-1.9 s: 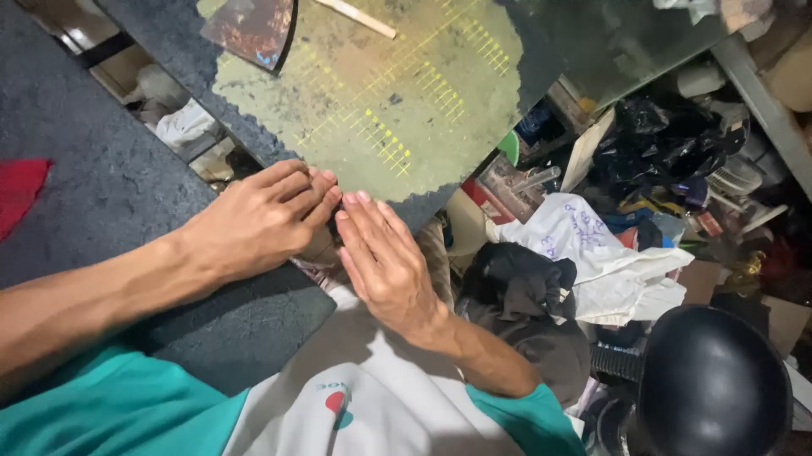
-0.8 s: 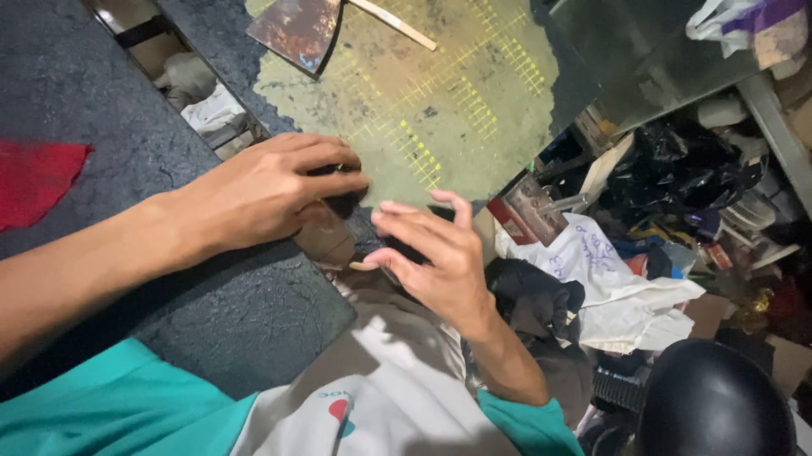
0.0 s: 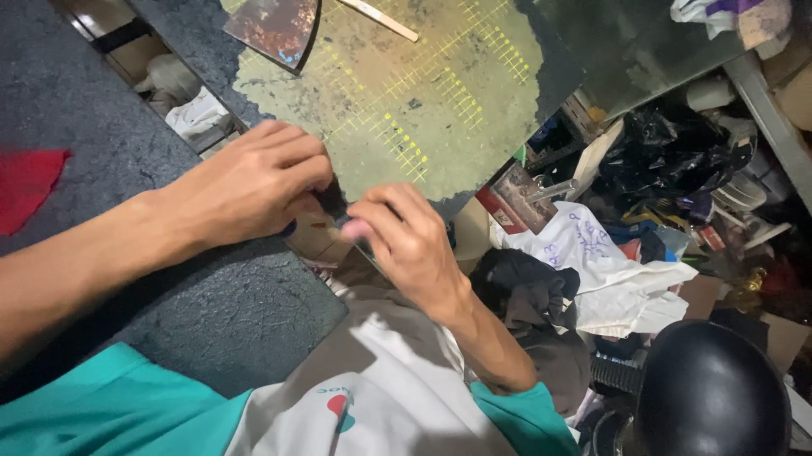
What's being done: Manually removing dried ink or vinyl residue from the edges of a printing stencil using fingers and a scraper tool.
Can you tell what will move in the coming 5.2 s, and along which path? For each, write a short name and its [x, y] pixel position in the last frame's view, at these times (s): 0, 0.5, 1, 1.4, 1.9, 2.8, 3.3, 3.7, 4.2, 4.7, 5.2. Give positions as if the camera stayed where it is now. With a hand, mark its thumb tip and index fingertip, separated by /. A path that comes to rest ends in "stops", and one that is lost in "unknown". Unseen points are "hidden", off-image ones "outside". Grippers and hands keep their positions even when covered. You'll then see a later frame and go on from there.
clump of dried black ink residue: hidden hidden [343, 203] [343, 203] [343, 203] [343, 203] [343, 203] [291, 158] [314, 150] [338, 141] [363, 132]
left hand: [316, 193]/[312, 188] [316, 186]/[321, 180] [312, 188]/[297, 183] [304, 190]/[311, 167] [304, 178]/[287, 165] [261, 144]/[302, 66] [233, 118]/[280, 46] [235, 118]/[281, 46] [230, 105]/[269, 33] [233, 106]/[271, 35] [302, 167]/[318, 139]
right hand: [343, 222]/[352, 215] [319, 264]/[334, 178] [348, 264]/[363, 204] [319, 263]/[326, 195] [285, 238]/[298, 159] [290, 220]/[277, 156] [350, 166]/[325, 142] [276, 174]/[278, 154] [270, 145]/[302, 142] [269, 134]/[284, 129] [378, 104]/[393, 149]

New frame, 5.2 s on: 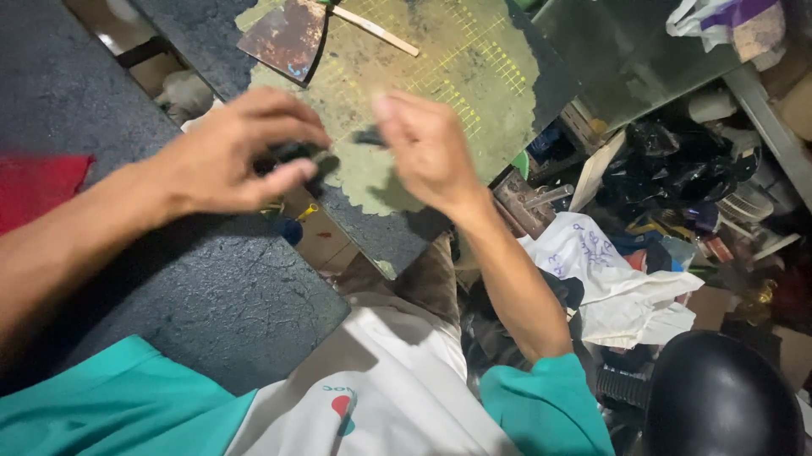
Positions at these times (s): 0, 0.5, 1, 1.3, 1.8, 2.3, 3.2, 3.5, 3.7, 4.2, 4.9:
clump of dried black ink residue: [368, 137] [412, 140] [407, 151] stops
left hand: [310, 170]/[326, 145] [358, 260]/[376, 211] [384, 279]/[394, 204] [380, 276]/[384, 218] [384, 276]/[376, 218] [389, 280]/[380, 236] [396, 284]/[399, 210] [397, 277]/[396, 221] [399, 276]/[392, 226] [390, 150]/[389, 108] [389, 128]/[415, 85]
right hand: [382, 111]/[396, 154] [415, 158]/[405, 124] [398, 272]/[397, 188] [405, 269]/[399, 194] [406, 265]/[399, 205] [402, 268]/[399, 213] [413, 257]/[411, 194] [409, 254]/[417, 199] [408, 253]/[406, 202] [404, 255]/[407, 215] [448, 287]/[475, 208]

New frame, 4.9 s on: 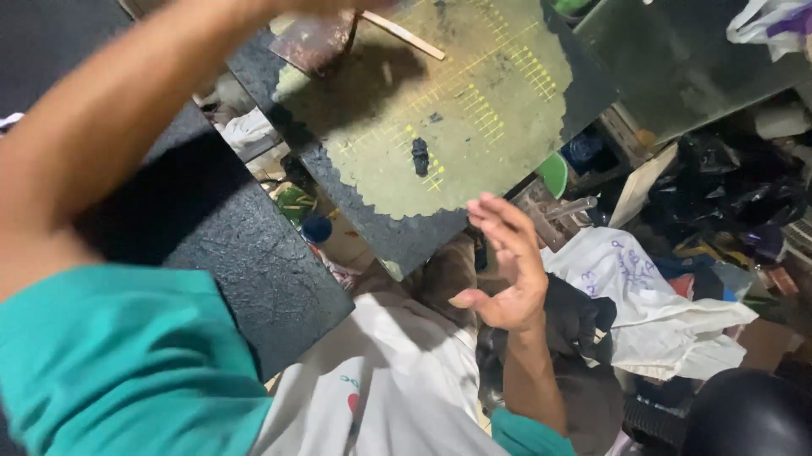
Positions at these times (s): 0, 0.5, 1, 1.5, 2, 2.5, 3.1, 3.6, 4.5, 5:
blue plastic cap: hidden [426, 232] [434, 227] [412, 221] [441, 230] [434, 226] [432, 236] [452, 223] [358, 42] outside
left hand: [401, 135]/[428, 94] [408, 249]/[456, 228] [410, 240]/[449, 188] [358, 205]/[362, 187] [355, 261]/[380, 212] [353, 259]/[382, 206] [360, 264]/[386, 212] [367, 270]/[390, 215] [380, 283]/[425, 224] [376, 263]/[420, 212]
right hand: [449, 296]/[483, 219] [453, 299]/[498, 221] [418, 252]/[425, 215] [407, 242]/[408, 220] [435, 254]/[446, 231] [430, 244]/[434, 228] [425, 255]/[430, 241] [439, 241]/[444, 225] unknown

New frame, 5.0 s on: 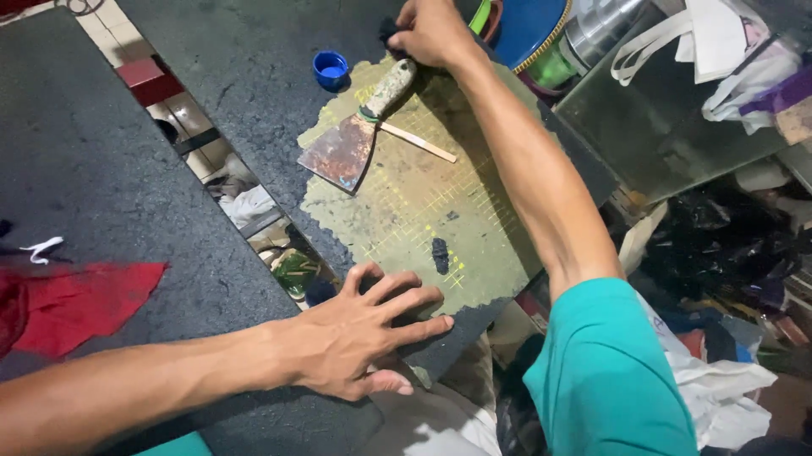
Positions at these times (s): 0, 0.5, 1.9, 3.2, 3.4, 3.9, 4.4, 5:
small black cloth: [391, 32] [513, 99] [491, 306] [475, 318] [443, 334] [563, 323] [494, 316] [554, 318]
left hand: [413, 386]/[450, 322] [429, 344]/[456, 295] [433, 235]/[429, 204] [431, 231]/[429, 196] [426, 230]/[426, 197] [435, 238]/[434, 200] [435, 238]/[436, 205] [436, 241]/[437, 209]
right hand: [386, 37]/[398, 25] [536, 83]/[511, 60] [503, 331]/[488, 312] [463, 348]/[459, 330] [454, 350]/[435, 342] [581, 336]/[591, 329] [480, 346]/[482, 334] [578, 338]/[592, 327]

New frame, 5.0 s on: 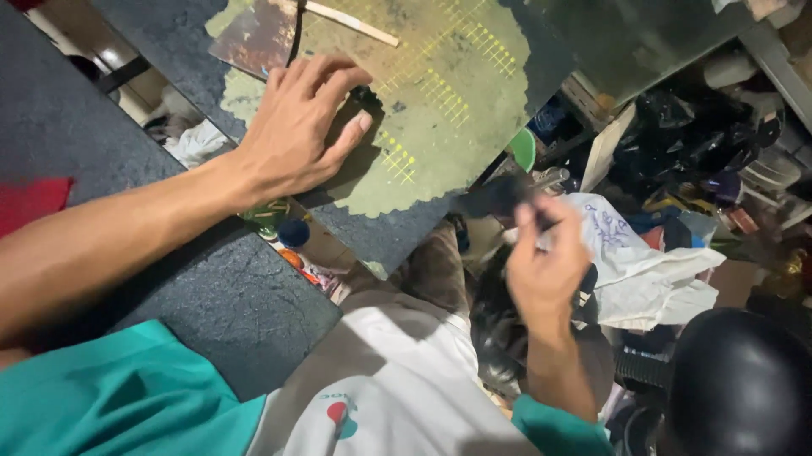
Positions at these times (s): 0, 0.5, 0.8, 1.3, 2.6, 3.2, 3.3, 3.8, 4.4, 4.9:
small black cloth: [502, 198] [477, 176] [485, 183] [467, 198] [472, 194] [491, 172] [478, 192] [488, 194] [452, 210] [471, 185]
right hand: [526, 214]/[540, 201] [494, 208]/[478, 193] [499, 211]/[506, 197] [478, 227]/[465, 216] [466, 212]/[466, 211] [486, 205]/[483, 195] [478, 207]/[477, 198] [502, 212]/[508, 206] [455, 230]/[454, 230] [473, 209]/[471, 204]

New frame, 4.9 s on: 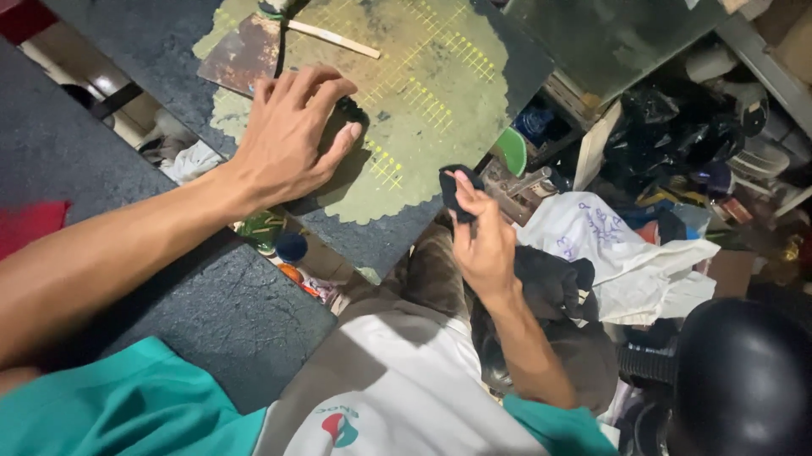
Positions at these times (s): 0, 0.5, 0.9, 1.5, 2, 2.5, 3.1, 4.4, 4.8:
small black cloth: [457, 189] [485, 184] [434, 218] [443, 210] [441, 212] [454, 204] [451, 208] [462, 180] [466, 169]
right hand: [460, 212]/[457, 207] [478, 206]/[484, 201] [440, 238]/[441, 238] [447, 234]/[447, 228] [444, 231]/[446, 230] [449, 224]/[453, 223] [448, 224]/[451, 221] [472, 192]/[464, 159] [479, 185]/[468, 159]

